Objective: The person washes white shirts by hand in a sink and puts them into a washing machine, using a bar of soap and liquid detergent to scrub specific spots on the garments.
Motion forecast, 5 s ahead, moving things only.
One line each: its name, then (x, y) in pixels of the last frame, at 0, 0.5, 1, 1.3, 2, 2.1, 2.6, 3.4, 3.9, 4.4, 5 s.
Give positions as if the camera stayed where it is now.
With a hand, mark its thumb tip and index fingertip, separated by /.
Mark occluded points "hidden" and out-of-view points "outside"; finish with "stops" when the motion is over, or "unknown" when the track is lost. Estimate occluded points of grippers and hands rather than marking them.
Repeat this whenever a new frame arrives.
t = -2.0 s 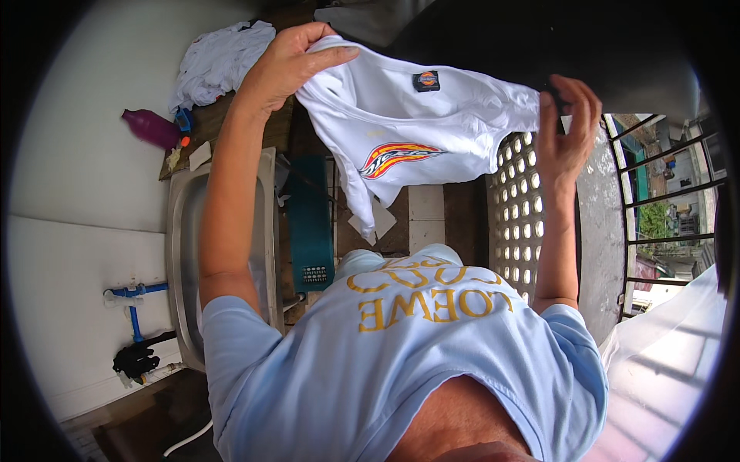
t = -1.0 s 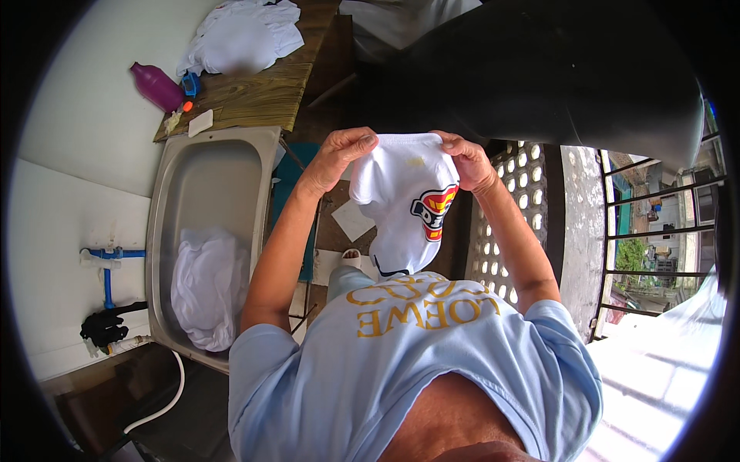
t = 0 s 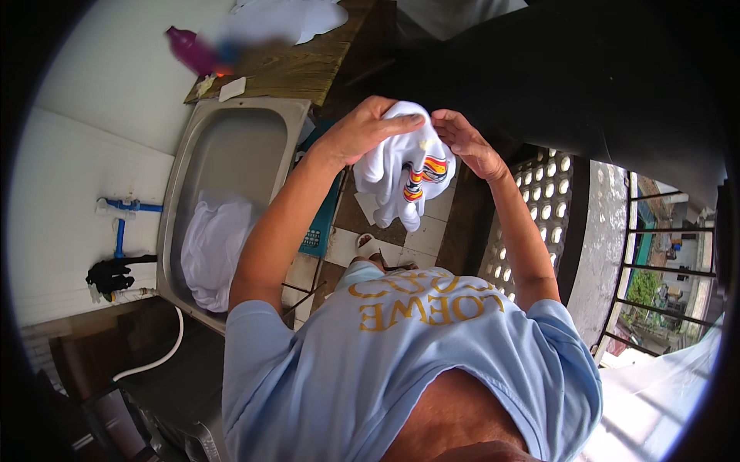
white T-shirt with red and yellow logo: (405, 164) (279, 138) (181, 130) (228, 164) (248, 181) (244, 181) (235, 172) (234, 171) (232, 165) (237, 164) (229, 156)
off-white bar of soap: (232, 89) (232, 89) (232, 89) (232, 89) (232, 89) (232, 89) (232, 89) (232, 89) (228, 94) (198, 149) (238, 77)
right hand: (456, 150)/(432, 122) (322, 112)/(321, 96) (242, 130)/(234, 99) (230, 164)/(211, 150) (246, 173)/(232, 168) (249, 160)/(242, 162) (238, 87)/(229, 81) (237, 81)/(230, 73) (241, 96)/(225, 95) (202, 159)/(193, 149) (219, 104)/(217, 96)

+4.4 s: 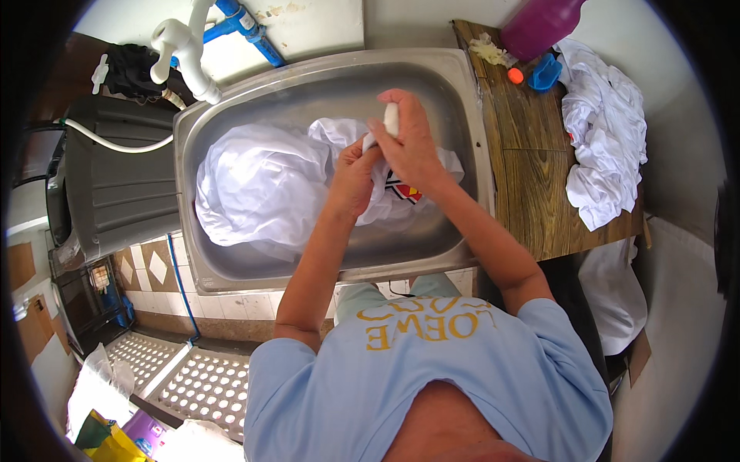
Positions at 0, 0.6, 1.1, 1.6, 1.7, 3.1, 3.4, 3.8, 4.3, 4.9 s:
white T-shirt with red and yellow logo: (387, 185) (395, 169) (374, 166) (389, 181) (386, 181) (375, 163) (374, 162) (373, 162) (382, 165) (383, 158)
off-white bar of soap: (390, 120) (517, 130) (508, 126) stops
left hand: (382, 144)/(391, 136) (387, 131)/(396, 127) (357, 96)/(350, 107) (385, 114)/(385, 112) (383, 112)/(383, 111) (353, 74)/(337, 102) (343, 69)/(329, 99) (348, 67)/(331, 98) (367, 115)/(376, 106) (442, 60)/(446, 54)
right hand: (376, 122)/(386, 97) (469, 102)/(479, 89) (385, 100)/(375, 106) (391, 99)/(365, 110) (390, 99)/(365, 110) (384, 88)/(376, 101) (380, 94)/(380, 102) (379, 96)/(373, 101) (376, 95)/(368, 98) (390, 92)/(380, 92)

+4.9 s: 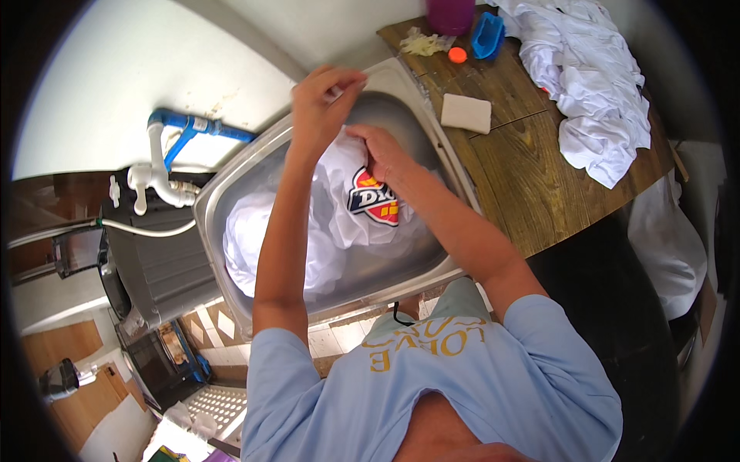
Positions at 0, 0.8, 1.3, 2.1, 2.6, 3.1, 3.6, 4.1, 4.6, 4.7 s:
white T-shirt with red and yellow logo: (364, 191) (364, 183) (357, 191) (374, 205) (359, 201) (355, 193) (370, 204) (373, 210) (361, 203) (374, 210)
left hand: (360, 86)/(360, 79) (337, 87)/(354, 105) (335, 134)/(332, 141) (354, 121)/(353, 124) (334, 120)/(333, 139) (306, 124)/(317, 146) (366, 131)/(366, 133) (353, 124)/(349, 130) (371, 136)/(368, 141) (359, 130)/(356, 134)
right hand: (347, 129)/(340, 133) (344, 122)/(338, 123) (357, 117)/(342, 133) (373, 126)/(354, 138) (371, 114)/(354, 139) (372, 104)/(366, 125) (374, 124)/(353, 142) (380, 119)/(359, 139) (382, 117)/(366, 138) (378, 122)/(353, 137)

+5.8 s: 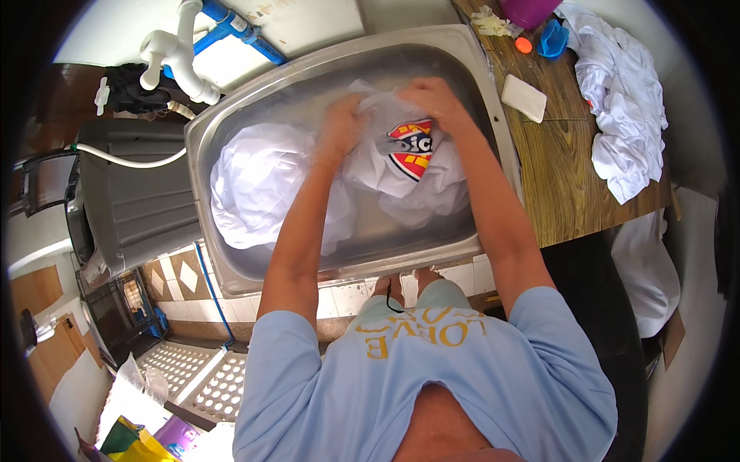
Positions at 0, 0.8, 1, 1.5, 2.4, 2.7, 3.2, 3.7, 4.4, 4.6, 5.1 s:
white T-shirt with red and yellow logo: (401, 150) (400, 137) (416, 161) (412, 165) (401, 143) (406, 146) (393, 141) (407, 164) (402, 147) (402, 146) (405, 158)
left hand: (371, 111)/(365, 104) (346, 69)/(347, 79) (429, 80)/(424, 84) (420, 68)/(413, 80) (363, 98)/(354, 106) (370, 115)/(361, 116) (344, 89)/(346, 98) (405, 81)/(403, 89) (347, 74)/(347, 105) (348, 86)/(347, 113) (372, 134)/(370, 122)
right hand: (406, 94)/(406, 95) (424, 65)/(415, 65) (417, 72)/(407, 78) (416, 71)/(400, 79) (410, 83)/(413, 83) (404, 89)/(408, 89) (405, 69)/(405, 77) (407, 72)/(388, 85) (430, 56)/(416, 74) (414, 65)/(409, 74) (391, 111)/(395, 101)

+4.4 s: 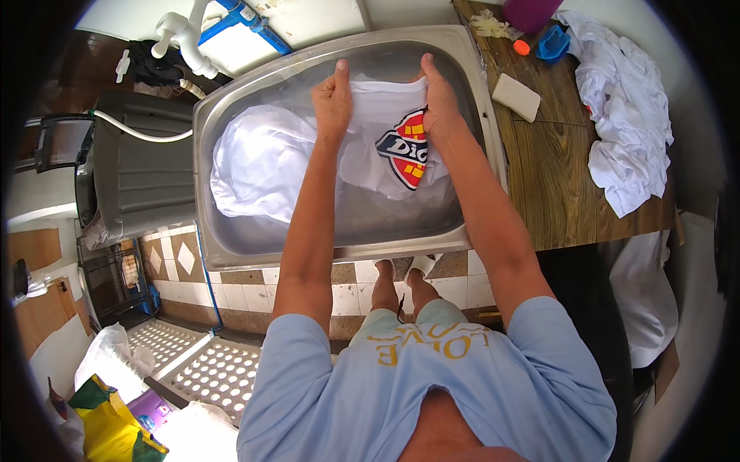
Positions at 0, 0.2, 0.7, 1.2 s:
left hand: (345, 67)/(343, 96) (345, 78)/(342, 104) (367, 127)/(366, 115) (335, 107)/(342, 111)
right hand: (426, 55)/(412, 72) (411, 62)/(407, 72) (388, 107)/(394, 98) (404, 85)/(408, 92)

